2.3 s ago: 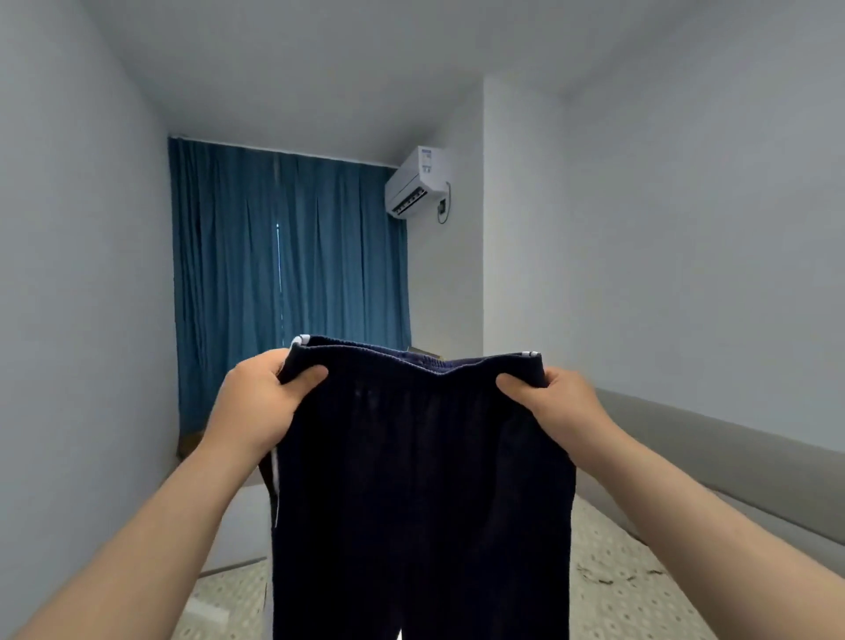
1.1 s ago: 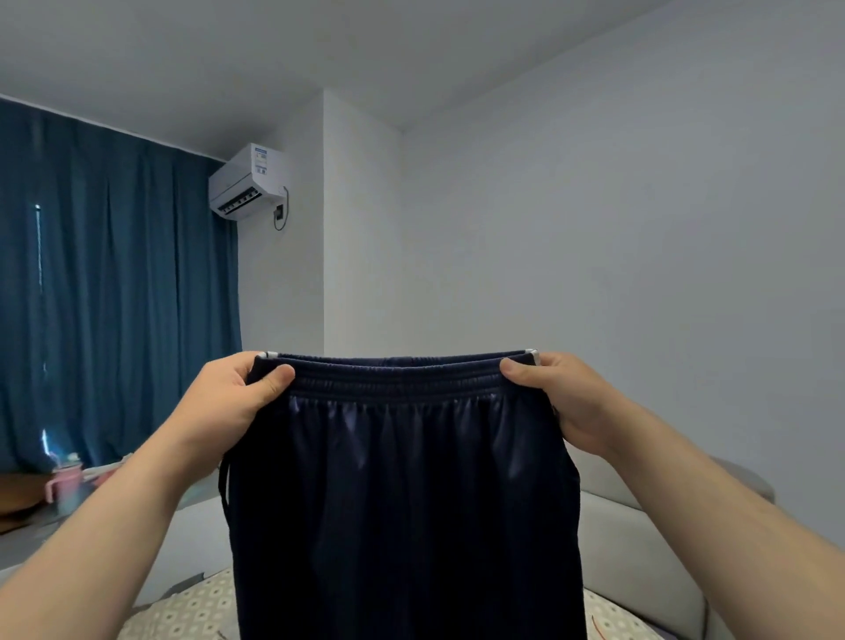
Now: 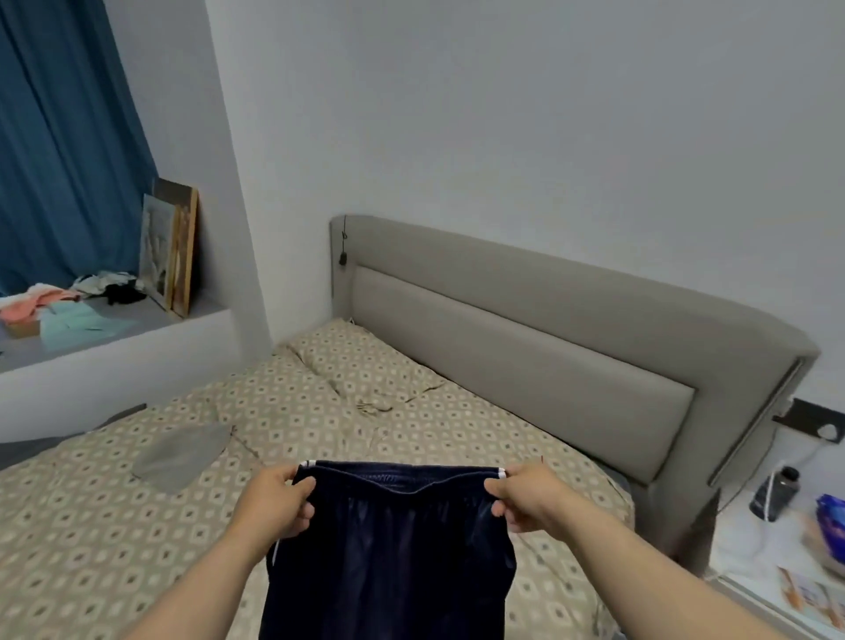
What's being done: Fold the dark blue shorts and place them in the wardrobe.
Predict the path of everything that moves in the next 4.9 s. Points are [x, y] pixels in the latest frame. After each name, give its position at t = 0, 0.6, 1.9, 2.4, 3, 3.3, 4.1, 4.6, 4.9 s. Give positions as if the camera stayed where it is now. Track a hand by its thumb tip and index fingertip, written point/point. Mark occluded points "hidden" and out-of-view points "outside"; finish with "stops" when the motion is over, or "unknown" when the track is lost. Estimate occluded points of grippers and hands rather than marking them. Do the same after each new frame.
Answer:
dark blue track pants with white stripes: [393, 567] [443, 518] [449, 486] [445, 506] [428, 502] [408, 520] [393, 569] [384, 569] [379, 585]
left hand: [308, 481]/[318, 483] [416, 479]/[408, 460] [483, 462]/[468, 458] [515, 519]/[508, 525] [419, 492]/[424, 496] [369, 514]/[369, 516] outside outside outside
right hand: [493, 492]/[504, 494] [499, 496]/[496, 477] [505, 438]/[503, 436] [506, 441]/[511, 443] [456, 415]/[459, 407] [417, 446]/[413, 429] [431, 603]/[435, 612] outside/[344, 639] outside

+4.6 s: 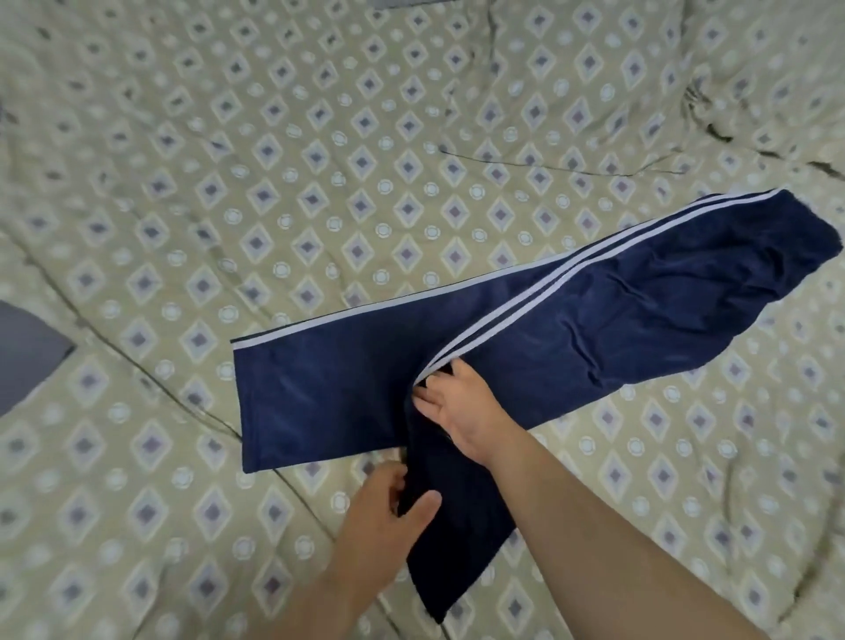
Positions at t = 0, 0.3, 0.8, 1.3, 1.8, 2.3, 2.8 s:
dark blue track pants with white stripes: [528, 343] [503, 348] [478, 355] [472, 355] [485, 352] [471, 358] [485, 349]
left hand: [437, 494]/[420, 485] [384, 487]/[390, 493] [291, 428]/[313, 443] [384, 483]/[315, 409] [307, 440]/[327, 417] [322, 458]/[304, 463] [238, 434]/[240, 424]
right hand: [425, 383]/[419, 354] [425, 395]/[410, 386] [334, 391]/[325, 391] [333, 403]/[348, 343] [376, 372]/[368, 342] [302, 390]/[333, 385] [423, 338]/[427, 338]

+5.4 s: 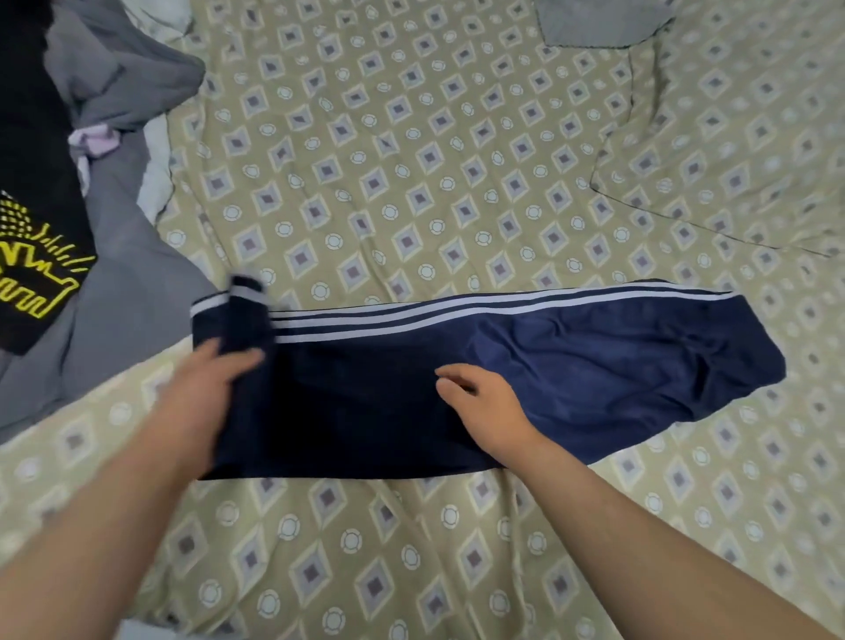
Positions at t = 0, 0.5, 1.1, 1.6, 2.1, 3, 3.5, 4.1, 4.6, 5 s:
dark blue track pants with white stripes: [469, 363] [517, 369] [576, 373] [578, 373] [536, 363] [506, 369] [490, 372] [455, 358] stops
left hand: [262, 350]/[270, 335] [526, 428]/[534, 393] [485, 393]/[470, 368] [445, 349]/[448, 354] [537, 357]/[525, 298] [502, 316]/[510, 327] [528, 343]/[525, 322] [444, 326]/[417, 270] [451, 330]/[427, 274] [409, 315]/[398, 314]
right hand: [439, 381]/[431, 373] [533, 376]/[522, 369] [753, 321]/[752, 328] [727, 343]/[725, 343] [671, 369]/[677, 363] [545, 334]/[530, 322] [555, 386]/[537, 348] [490, 342]/[496, 297] [470, 330]/[492, 281] [518, 324]/[518, 331]

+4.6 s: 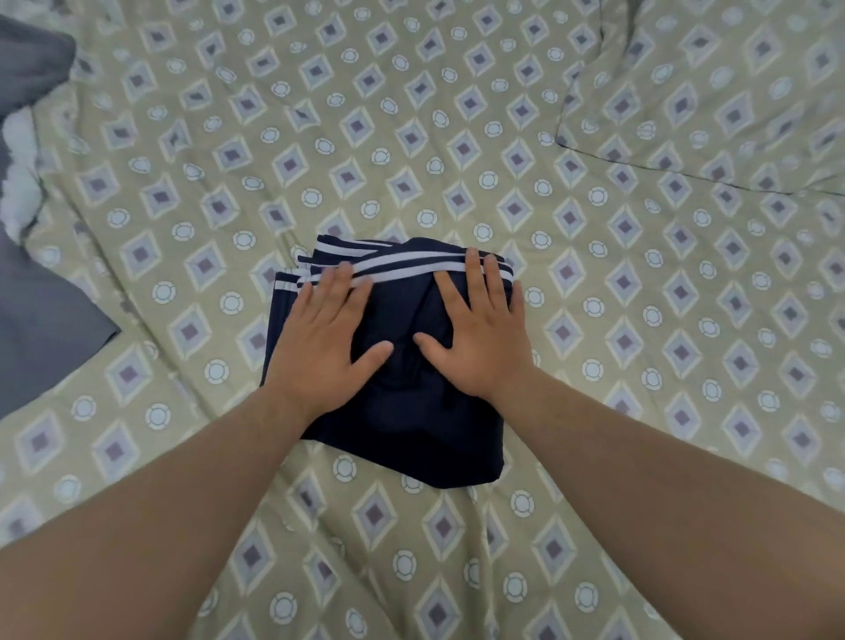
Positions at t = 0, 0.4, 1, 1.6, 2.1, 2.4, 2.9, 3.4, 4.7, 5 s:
left hand: [389, 337]/[357, 270] [333, 324]/[326, 323] unknown
right hand: [418, 332]/[443, 270] [469, 322]/[476, 328] unknown

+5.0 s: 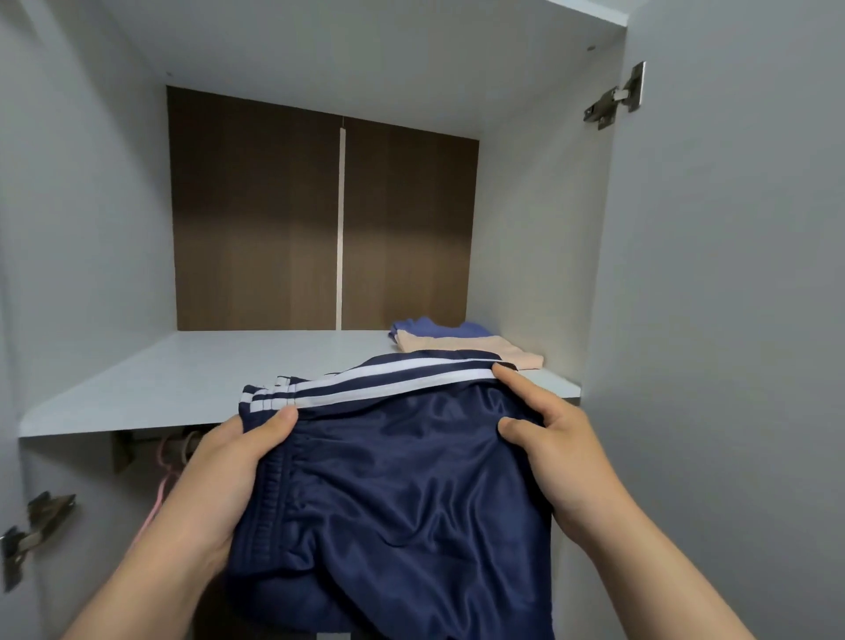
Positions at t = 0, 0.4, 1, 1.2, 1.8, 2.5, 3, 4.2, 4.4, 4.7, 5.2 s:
dark blue track pants with white stripes: [396, 495] [396, 409] [338, 391] [354, 378] [334, 360] [341, 352] [336, 340] [333, 329] stops
left hand: [297, 412]/[312, 408] [321, 336]/[333, 340] [279, 338]/[244, 330] [332, 353]/[313, 341] [308, 356]/[295, 341] [320, 355]/[302, 336] [322, 342]/[303, 330] [316, 345]/[297, 329] [304, 351]/[292, 340] [315, 348]/[298, 353] [395, 391]/[382, 351]
right hand: [502, 424]/[488, 365] [474, 360]/[463, 320] [401, 340]/[400, 335] [378, 360]/[381, 373] [359, 350]/[381, 365] [357, 332]/[367, 319] [351, 331]/[362, 337] [363, 341]/[376, 337] [373, 346]/[382, 344] [398, 344]/[400, 338] [492, 405]/[496, 380]

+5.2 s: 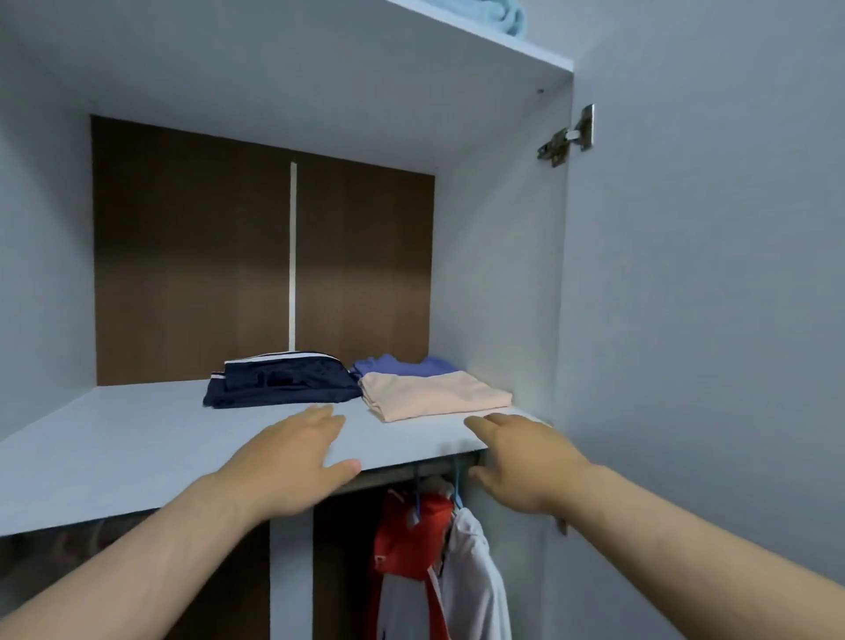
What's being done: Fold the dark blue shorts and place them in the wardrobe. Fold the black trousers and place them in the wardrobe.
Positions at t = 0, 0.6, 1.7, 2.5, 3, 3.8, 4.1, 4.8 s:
left hand: [361, 456]/[344, 406] outside unknown
right hand: [471, 464]/[473, 433] outside unknown

